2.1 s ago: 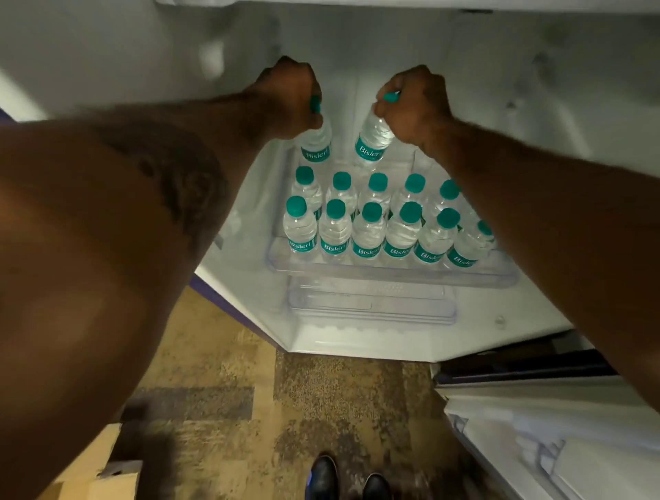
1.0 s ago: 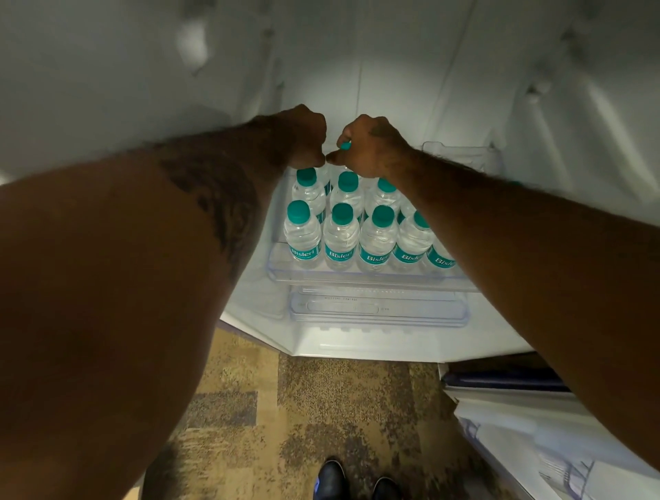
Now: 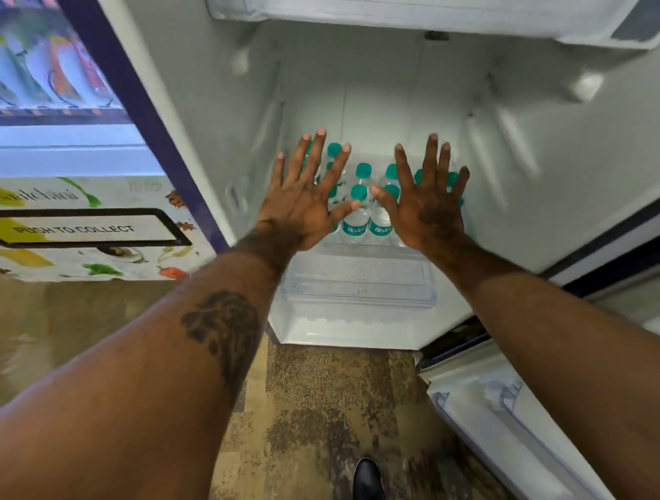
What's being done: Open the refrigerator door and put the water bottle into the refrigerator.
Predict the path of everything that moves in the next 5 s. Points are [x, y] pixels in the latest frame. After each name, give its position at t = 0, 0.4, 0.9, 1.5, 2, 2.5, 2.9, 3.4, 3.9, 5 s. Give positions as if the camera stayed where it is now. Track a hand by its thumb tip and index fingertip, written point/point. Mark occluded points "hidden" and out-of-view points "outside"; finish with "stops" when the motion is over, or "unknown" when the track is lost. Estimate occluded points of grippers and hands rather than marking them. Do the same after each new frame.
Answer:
small teal-capped water bottle: hidden hidden outside outside outside outside [148, 489] [214, 404] [361, 132] [361, 156]
small teal-capped water bottle: hidden hidden outside outside outside outside [209, 472] [293, 409] [412, 162] [396, 158]
left hand: [356, 196]/[343, 143] [262, 349]/[245, 283] outside/[116, 473] outside outside outside/[156, 494] [145, 486]/[146, 467] [218, 391]/[228, 361] [363, 112]/[355, 92] [367, 144]/[365, 134]
right hand: [377, 190]/[402, 149] [307, 322]/[336, 271] outside/[180, 451] outside outside outside/[201, 494] [205, 473]/[205, 455] [286, 395]/[294, 370] [426, 138]/[431, 129] [394, 148]/[399, 136]

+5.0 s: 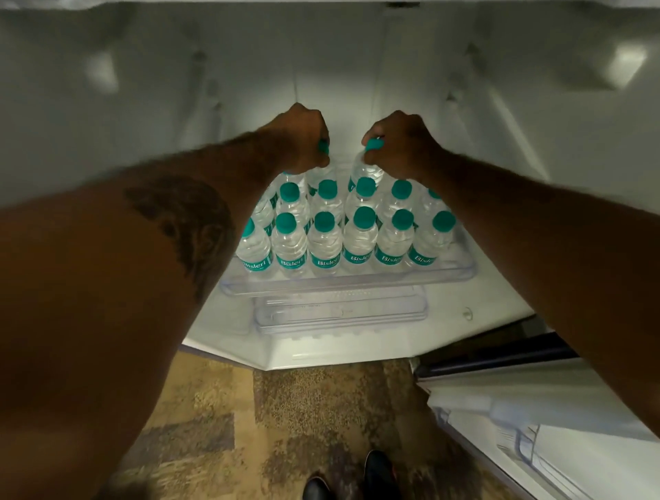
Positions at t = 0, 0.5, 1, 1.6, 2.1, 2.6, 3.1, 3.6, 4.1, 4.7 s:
left hand: [328, 156]/[325, 141] [337, 167]/[333, 149] [337, 163]/[333, 145] [332, 168]/[333, 153] [335, 157]/[334, 133] [338, 180]/[308, 97] [306, 396]/[267, 303] outside outside outside
right hand: [363, 156]/[368, 138] [352, 162]/[360, 147] [348, 150]/[363, 140] [362, 161]/[368, 146] [362, 138]/[371, 123] [365, 160]/[398, 103] [368, 358]/[398, 268] outside/[219, 485] outside outside

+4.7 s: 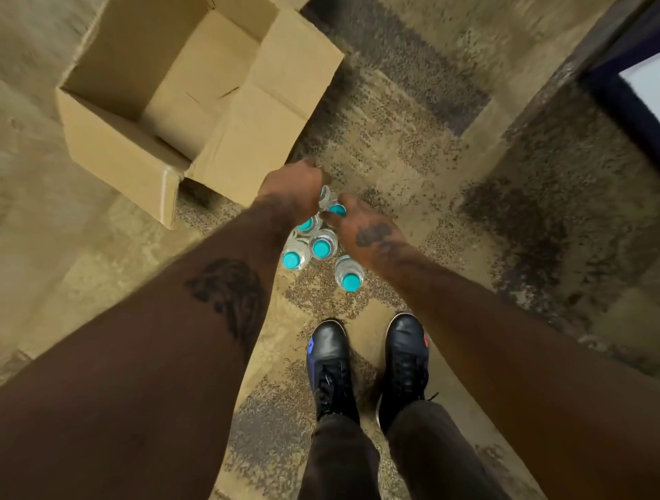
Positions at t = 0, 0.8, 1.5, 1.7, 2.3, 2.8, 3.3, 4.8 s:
small teal-capped water bottle: [322, 196] [353, 153] hidden hidden hidden hidden hidden hidden
small teal-capped water bottle: [336, 211] [404, 170] hidden hidden hidden hidden hidden hidden
left hand: [315, 198]/[324, 181] [353, 140]/[356, 119] unknown
right hand: [347, 236]/[323, 210] [420, 156]/[410, 142] unknown

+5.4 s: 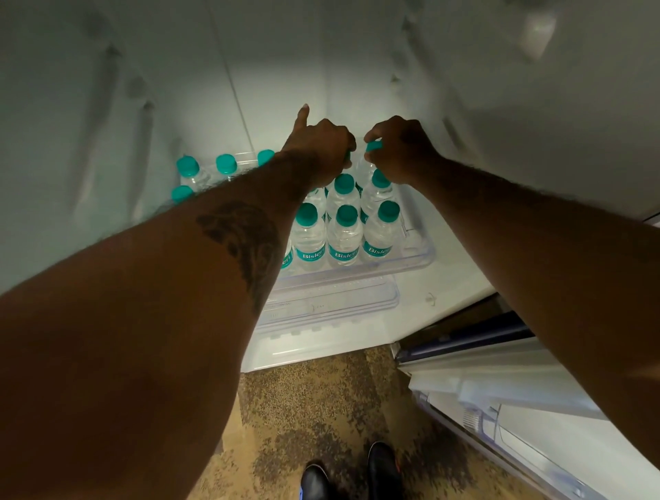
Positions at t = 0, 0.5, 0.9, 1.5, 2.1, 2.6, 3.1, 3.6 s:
small teal-capped water bottle: [344, 167] [316, 175] [316, 175] [316, 175] hidden hidden hidden hidden
left hand: [349, 154]/[349, 143] [337, 147]/[337, 111] [292, 160]/[251, 86] [263, 376]/[207, 295] outside outside outside outside
right hand: [368, 150]/[372, 131] [356, 122]/[371, 108] [323, 155]/[350, 98] [302, 354]/[328, 262] outside outside outside outside

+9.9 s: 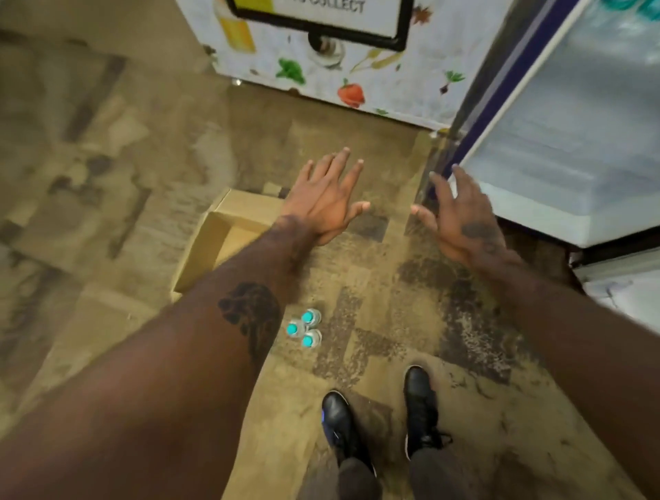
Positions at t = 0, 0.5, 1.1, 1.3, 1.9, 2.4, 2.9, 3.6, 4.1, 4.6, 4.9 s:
small teal-capped water bottle: [310, 338] [310, 338] [313, 339] [314, 335] [334, 262] [500, 151] outside outside outside outside outside
small teal-capped water bottle: [310, 318] [310, 318] [306, 322] [312, 317] [375, 252] [574, 162] outside outside outside outside outside
left hand: [367, 200]/[358, 157] [299, 317]/[292, 305] [311, 343]/[308, 330] [309, 338]/[308, 328] [331, 259]/[328, 249] [506, 131]/[508, 114] outside outside outside outside outside
right hand: [416, 206]/[437, 175] [314, 309]/[311, 288] [316, 323]/[306, 312] [320, 314]/[310, 305] [384, 240]/[381, 232] [583, 161]/[582, 148] outside outside outside outside outside

